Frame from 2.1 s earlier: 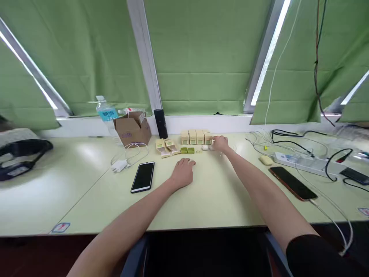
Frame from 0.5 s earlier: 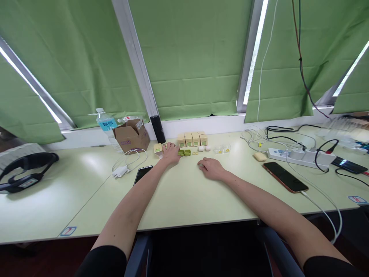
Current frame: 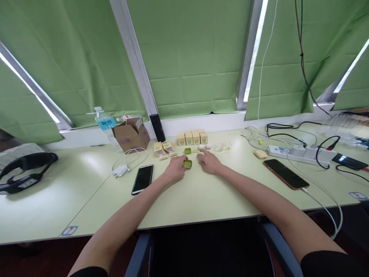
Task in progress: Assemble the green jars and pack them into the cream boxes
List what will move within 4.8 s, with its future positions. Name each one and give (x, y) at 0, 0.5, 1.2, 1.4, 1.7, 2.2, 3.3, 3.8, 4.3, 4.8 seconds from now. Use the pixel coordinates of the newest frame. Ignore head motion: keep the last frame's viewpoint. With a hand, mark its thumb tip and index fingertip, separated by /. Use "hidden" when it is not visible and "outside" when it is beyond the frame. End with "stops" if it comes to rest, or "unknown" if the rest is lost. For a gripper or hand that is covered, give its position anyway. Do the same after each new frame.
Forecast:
green jar lid: (187, 164) (188, 164) (191, 163) (192, 164) (191, 163) (192, 163) (195, 168) (194, 168) (192, 161) (195, 162)
tiny yellowish clip: (197, 152) (197, 152) (199, 159) (198, 159) (194, 161) (194, 162) hidden hidden hidden hidden
left hand: (185, 169)/(188, 163) (187, 168)/(189, 162) (192, 169)/(191, 161) (193, 169)/(193, 161) (192, 167)/(193, 157) (191, 166)/(196, 155) (195, 172)/(199, 162) (194, 170)/(199, 161) (190, 162)/(191, 156) (194, 161)/(192, 163)
right hand: (201, 161)/(198, 157) (199, 159)/(198, 157) (200, 159)/(201, 158) (199, 159)/(197, 157) (196, 162)/(195, 161) (198, 162)/(194, 163) (198, 167)/(196, 170) (197, 168)/(194, 171) (196, 168)/(194, 155) (197, 166)/(194, 157)

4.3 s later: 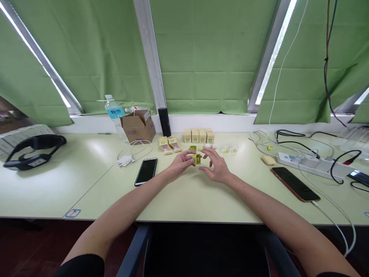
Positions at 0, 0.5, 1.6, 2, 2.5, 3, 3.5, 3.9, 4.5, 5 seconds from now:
green jar lid: (197, 159) (200, 160) (199, 162) (197, 161) (197, 160) (197, 160) (197, 159) (190, 153) stops
left hand: (195, 160)/(196, 154) (199, 160)/(197, 161) (198, 169)/(198, 157) (198, 166)/(198, 156) (198, 166)/(197, 156) (198, 166)/(197, 156) (197, 164)/(196, 155) (193, 159)/(187, 150) (194, 160)/(189, 151) (194, 161)/(190, 152)
right hand: (200, 167)/(200, 153) (201, 165)/(199, 156) (202, 166)/(198, 156) (202, 163)/(197, 162) (202, 163)/(198, 162) (203, 163)/(197, 161) (200, 164)/(196, 158) (213, 156)/(209, 148) (207, 148)/(204, 145) (206, 150)/(208, 149)

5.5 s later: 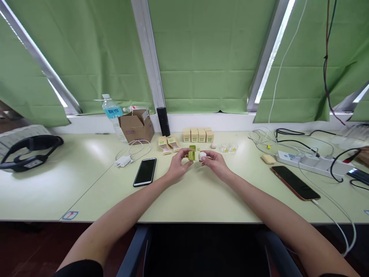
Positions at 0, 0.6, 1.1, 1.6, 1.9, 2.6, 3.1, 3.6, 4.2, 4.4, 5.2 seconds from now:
white round jar insert: (202, 156) (200, 158) (200, 159) (200, 159) (199, 160) (198, 161) (197, 161) (195, 162) (198, 160) (196, 156) (191, 152)
clear plastic jar body: (224, 148) (224, 148) (224, 148) (224, 148) (224, 148) (224, 148) (224, 148) (224, 148) (224, 148) (224, 148) (217, 153)
left hand: (193, 162)/(192, 151) (193, 164)/(196, 153) (194, 165)/(196, 154) (195, 165)/(197, 155) (197, 165)/(196, 154) (200, 161)/(201, 156) (200, 161)/(201, 154) (199, 161)/(201, 158) (196, 162)/(200, 155) (194, 158)/(196, 151) (190, 155)/(188, 146)
right hand: (202, 157)/(201, 153) (198, 160)/(198, 156) (199, 160)/(196, 157) (199, 160)/(197, 158) (198, 159)/(196, 159) (199, 164)/(194, 157) (199, 163)/(194, 160) (198, 165)/(191, 155) (200, 163)/(194, 154) (201, 160)/(197, 150) (220, 155)/(217, 154)

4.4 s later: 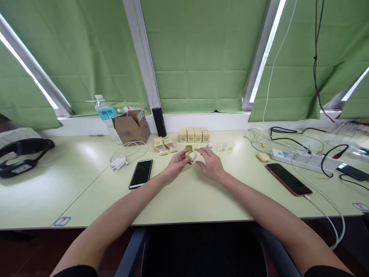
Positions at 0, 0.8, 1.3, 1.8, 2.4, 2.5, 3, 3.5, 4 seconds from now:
green jar lid: (189, 156) (183, 151) (187, 154) (192, 161) (192, 163) stops
clear plastic jar body: (220, 148) (213, 153) (192, 167) stops
left hand: (190, 159)/(192, 151) (186, 156)/(185, 146) (188, 159)/(190, 149) (188, 165)/(195, 158) (188, 167)/(198, 161) (189, 168)/(198, 162) (190, 168)/(198, 162) (181, 159)/(186, 154) (180, 162)/(185, 160)
right hand: (198, 160)/(194, 150) (216, 155)/(213, 154) (194, 173)/(194, 157) (194, 173)/(195, 167) (194, 173)/(194, 165) (195, 173)/(193, 165) (195, 173)/(193, 164) (195, 173)/(195, 167) (195, 170)/(194, 160)

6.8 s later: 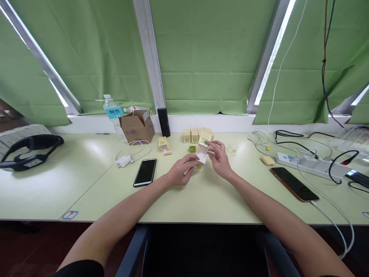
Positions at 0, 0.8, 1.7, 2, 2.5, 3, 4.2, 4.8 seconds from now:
small cream carton: (204, 145) (196, 151) (199, 152) (198, 151) (196, 151) (196, 151) (196, 151) (194, 153)
left hand: (192, 169)/(201, 165) (193, 160)/(195, 153) (202, 175)/(198, 146) (200, 167)/(198, 149) (196, 162)/(195, 150) (195, 162)/(194, 151) (196, 159)/(194, 154) (196, 161)/(189, 154)
right hand: (210, 153)/(206, 143) (202, 162)/(197, 154) (203, 157)/(202, 151) (201, 160)/(199, 152) (201, 163)/(197, 154) (199, 165)/(197, 156) (200, 161)/(196, 155) (196, 172)/(191, 158)

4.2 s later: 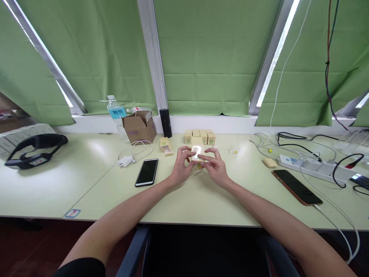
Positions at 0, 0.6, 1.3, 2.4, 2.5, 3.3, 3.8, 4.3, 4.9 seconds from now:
green jar lid: (199, 166) (199, 166) (201, 162) (208, 155) (211, 150) (204, 156) (201, 159) (201, 163) (201, 163)
clear plastic jar body: hidden hidden (201, 167) (208, 160) (210, 155) (203, 160) (201, 162) hidden hidden
small cream carton: (197, 152) (195, 154) (187, 157) (194, 158) (195, 159) (200, 167) stops
left hand: (197, 160)/(196, 155) (197, 161)/(190, 155) (184, 165)/(182, 149) (192, 161)/(191, 150) (194, 162)/(193, 149) (199, 167)/(197, 159) (199, 168)/(196, 159) (200, 167)/(197, 159) (199, 168)/(198, 157)
right hand: (202, 162)/(198, 156) (197, 173)/(192, 159) (202, 168)/(202, 154) (208, 160)/(208, 152) (209, 155)/(212, 146) (206, 163)/(203, 153) (205, 160)/(201, 160) (203, 161)/(202, 164) (208, 155)/(202, 156)

